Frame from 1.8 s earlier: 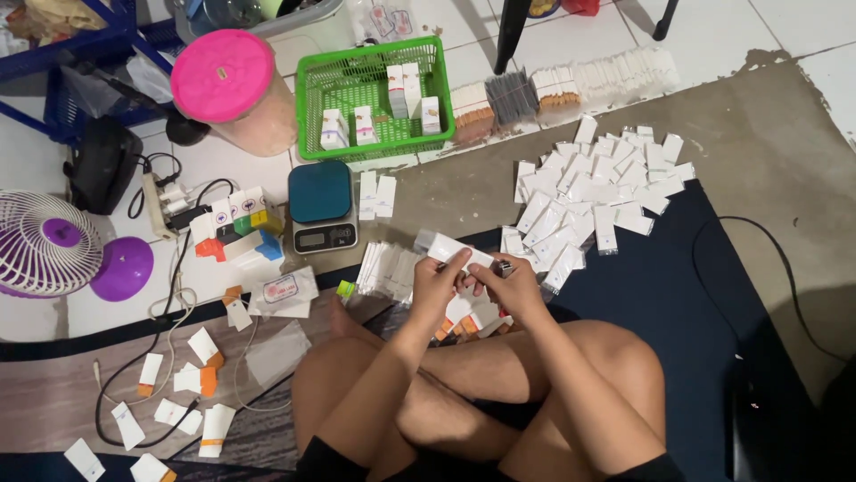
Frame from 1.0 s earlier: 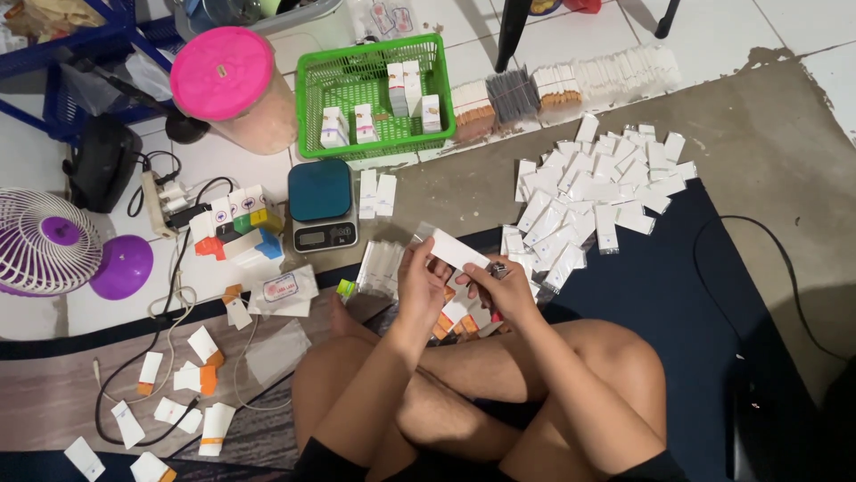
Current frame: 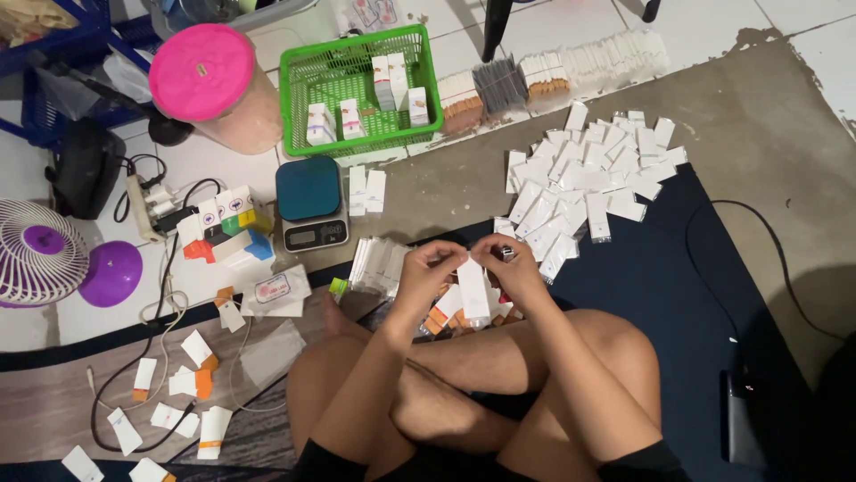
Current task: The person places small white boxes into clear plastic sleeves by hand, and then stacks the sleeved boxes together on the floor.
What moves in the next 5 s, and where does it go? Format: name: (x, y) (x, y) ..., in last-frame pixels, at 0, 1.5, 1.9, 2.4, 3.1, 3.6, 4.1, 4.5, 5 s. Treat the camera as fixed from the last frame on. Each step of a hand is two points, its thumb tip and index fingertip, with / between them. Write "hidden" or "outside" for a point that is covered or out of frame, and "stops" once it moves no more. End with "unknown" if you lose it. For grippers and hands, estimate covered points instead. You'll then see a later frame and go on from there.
small metal stapler with red tip: (504, 253) (510, 253) (507, 256) (518, 266) (525, 272) (527, 269) (536, 260) (555, 256) (555, 256)
white box in clear sleeve: (472, 287) (462, 276) (460, 278) (473, 280) (486, 284) (492, 282) (496, 292) (358, 235) (360, 263)
left hand: (464, 257)/(462, 248) (476, 260)/(469, 253) (468, 252)/(464, 247) (483, 266)/(476, 260) (502, 281)/(498, 277) (504, 280)/(499, 273) (507, 289)/(499, 296) (354, 227)/(349, 221) (363, 257)/(358, 250)
right hand: (473, 255)/(474, 248) (480, 245)/(482, 247) (478, 248)/(477, 247) (528, 228)/(521, 223) (544, 241)/(536, 263) (543, 236)/(538, 261) (561, 224)/(548, 246) (582, 220)/(570, 241) (581, 218)/(570, 239)

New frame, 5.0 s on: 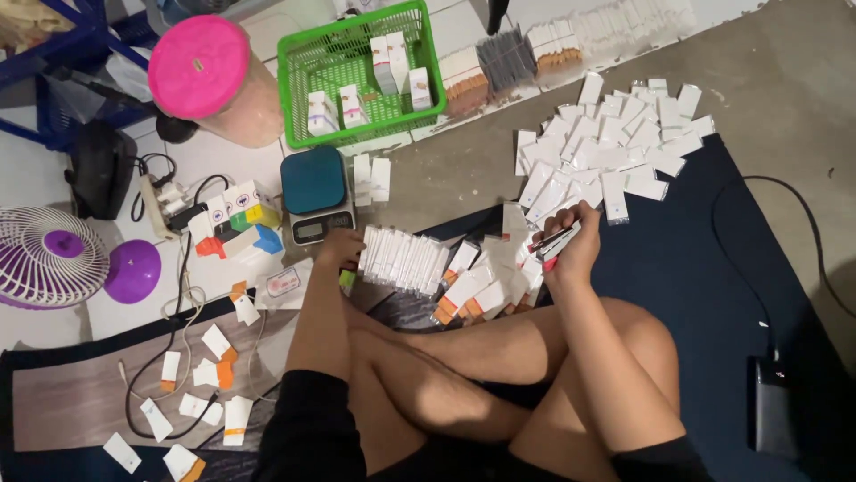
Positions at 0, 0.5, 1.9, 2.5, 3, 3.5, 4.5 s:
small metal stapler with red tip: (556, 241) (553, 238) (496, 245) (513, 231) (517, 229) (519, 231) (512, 237)
white box in clear sleeve: (362, 178) (362, 178) (433, 234) (457, 226) (466, 226) (465, 235) (459, 238)
left hand: (367, 245)/(362, 238) (371, 181)/(372, 191) (456, 227)/(441, 217) (432, 215)/(429, 218) (438, 220)/(440, 224) (452, 227)/(447, 220) (447, 234)/(434, 198)
right hand: (583, 200)/(571, 223) (574, 199)/(564, 222) (460, 241)/(460, 231) (481, 227)/(482, 222) (488, 219)/(488, 215) (487, 220)/(482, 213) (476, 238)/(474, 231)

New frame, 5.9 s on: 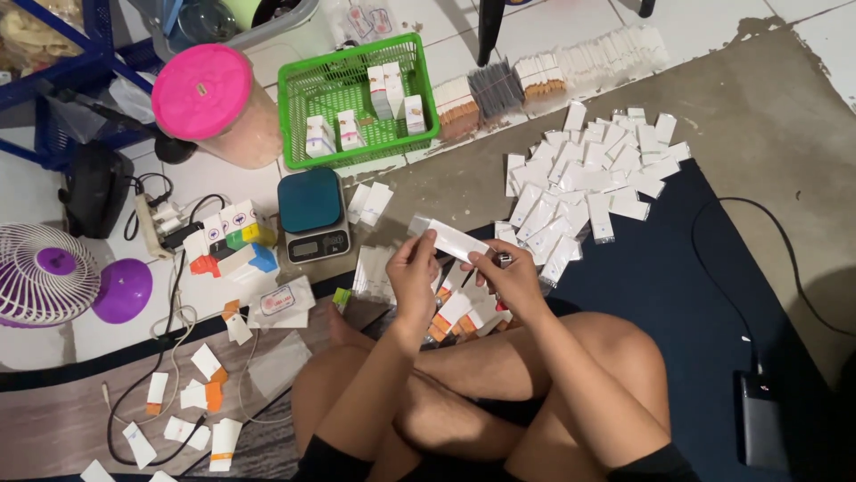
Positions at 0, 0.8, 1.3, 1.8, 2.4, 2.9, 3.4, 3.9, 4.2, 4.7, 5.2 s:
small metal stapler with red tip: (502, 261) (511, 256) (512, 257) (515, 254) (514, 257) (522, 255) (540, 270) (538, 272) (536, 268) (524, 268) (551, 261)
white box in clear sleeve: (455, 242) (472, 281) (475, 288) (469, 280) (467, 279) (475, 279) (487, 278) (498, 283) (500, 287) (502, 286) (348, 262)
left hand: (432, 231)/(433, 243) (471, 261)/(468, 251) (468, 258)/(469, 256) (483, 262)/(471, 249) (476, 253)/(472, 250) (484, 262)/(479, 256) (501, 273)/(498, 270) (514, 276)/(511, 276) (514, 281)/(514, 280) (511, 299)/(513, 282) (340, 256)/(344, 251)
right hand: (467, 254)/(468, 249) (478, 256)/(478, 245) (481, 253)/(477, 249) (485, 249)/(492, 243) (484, 250)/(491, 242) (496, 242)/(492, 242) (571, 239)/(547, 261) (568, 240)/(547, 266) (560, 232)/(548, 261) (549, 227)/(537, 254) (575, 215)/(560, 244)

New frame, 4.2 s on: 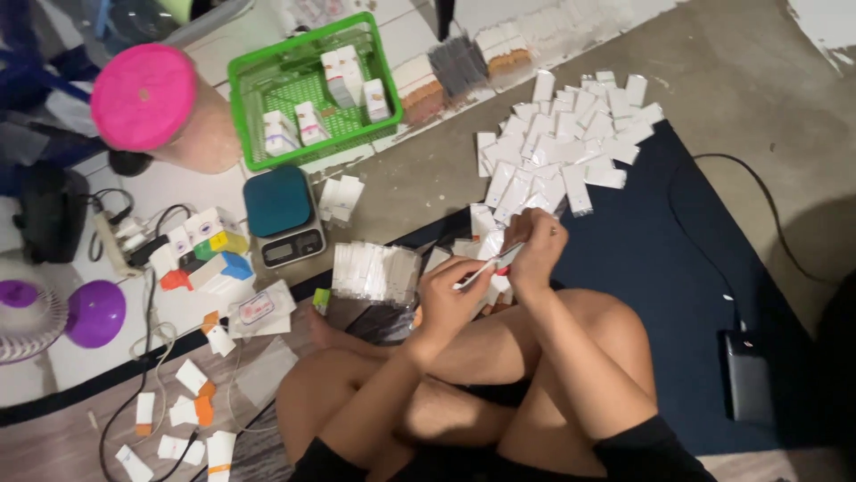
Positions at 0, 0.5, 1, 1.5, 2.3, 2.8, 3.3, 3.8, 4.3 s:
small metal stapler with red tip: (511, 249) (500, 250) (526, 240) (528, 240) (525, 239) (499, 250) (466, 261) (471, 247) (485, 241)
white box in clear sleeve: (476, 273) (480, 271) (326, 259) (339, 267) hidden hidden hidden hidden hidden
white box in clear sleeve: (345, 197) (345, 197) (345, 197) (345, 197) (353, 185) (353, 172) (400, 273) (419, 257) (431, 253)
left hand: (489, 266)/(488, 266) (489, 283)/(491, 265) (317, 255)/(321, 248) (348, 268)/(343, 258) (356, 201)/(345, 197) (375, 183)/(363, 183) (431, 255)/(420, 252) (406, 240)/(402, 237) (408, 248)/(412, 251)
right hand: (532, 210)/(523, 240) (521, 205)/(512, 234) (546, 191)/(534, 223) (546, 192)/(535, 222) (541, 190)/(520, 197) (497, 213)/(486, 214) (429, 259)/(429, 251) (438, 247)/(440, 241) (453, 237)/(450, 232)

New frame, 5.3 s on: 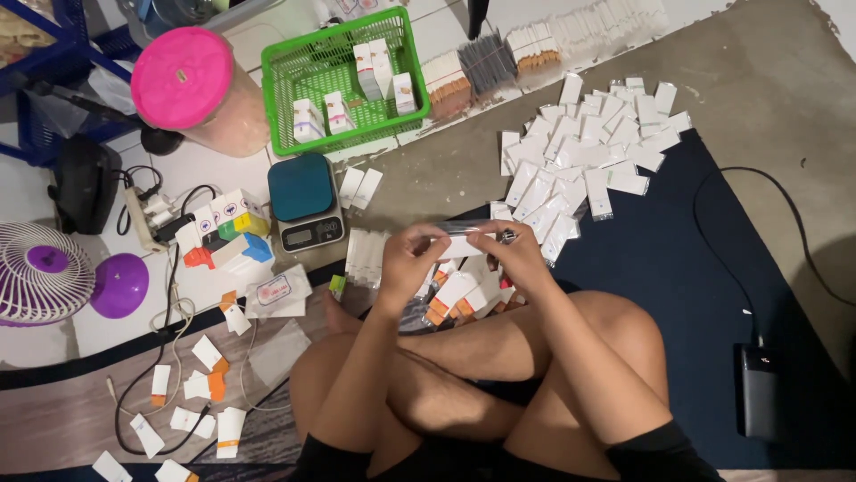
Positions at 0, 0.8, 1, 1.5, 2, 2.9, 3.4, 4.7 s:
small metal stapler with red tip: (507, 237) (509, 246) (505, 248) (501, 237) (490, 247) (493, 247) (495, 246) (504, 242)
white box in clear sleeve: (460, 245) (456, 266) (451, 264) (450, 233) (440, 236) (444, 229) (457, 260) (466, 264)
left hand: (447, 240)/(445, 234) (435, 265)/(446, 257) (444, 263)/(442, 254) (459, 231)/(451, 251) (459, 229)/(461, 231) (414, 222)/(419, 232) (454, 246)/(453, 238) (475, 251)/(462, 240)
right hand: (469, 233)/(471, 228) (483, 260)/(469, 254) (470, 259)/(465, 253) (465, 241)/(472, 215) (457, 246)/(459, 253) (458, 242)/(462, 253) (458, 252)/(460, 229) (476, 235)/(481, 227)

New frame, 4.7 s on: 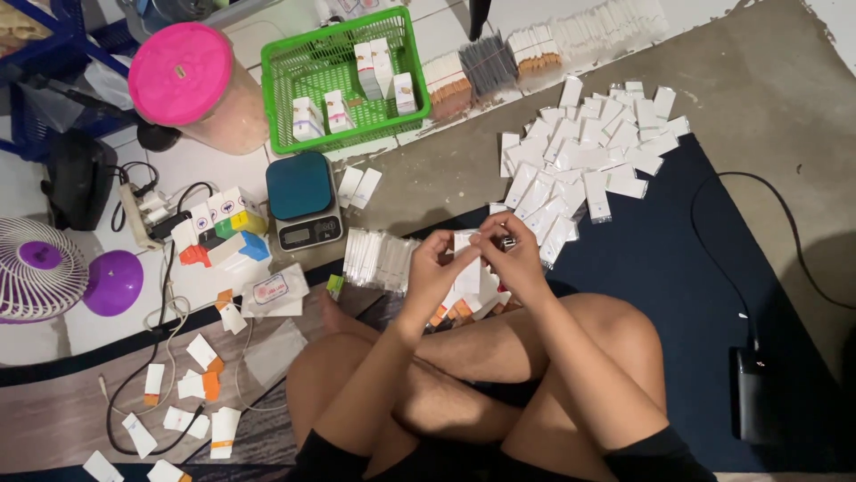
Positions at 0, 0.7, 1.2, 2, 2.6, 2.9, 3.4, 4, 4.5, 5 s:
small metal stapler with red tip: (506, 242) (500, 246) (519, 252) (527, 254) (529, 249) (548, 241) (545, 243) (547, 244) (541, 247) (524, 250)
white box in clear sleeve: (467, 264) (458, 266) (470, 270) (489, 271) (506, 273) (390, 217) (348, 253) hidden hidden hidden
white box in clear sleeve: (349, 186) (349, 186) (349, 186) (349, 186) (349, 186) (349, 186) (349, 186) (349, 186) (351, 176) (353, 166)
left hand: (476, 251)/(463, 239) (460, 238)/(455, 233) (476, 251)/(469, 242) (503, 264)/(502, 262) (507, 279)/(507, 270) (385, 223)/(383, 209) (345, 245)/(340, 239) (351, 217)/(349, 231) (359, 186)/(359, 191) (371, 172)/(362, 170)
right hand: (478, 235)/(483, 227) (471, 237)/(478, 218) (518, 219)/(520, 210) (559, 214)/(548, 241) (557, 204)/(545, 229) (581, 198)/(568, 222) (573, 198)/(561, 223) (571, 199)/(561, 226) (564, 201)/(556, 227) (534, 202)/(532, 228)

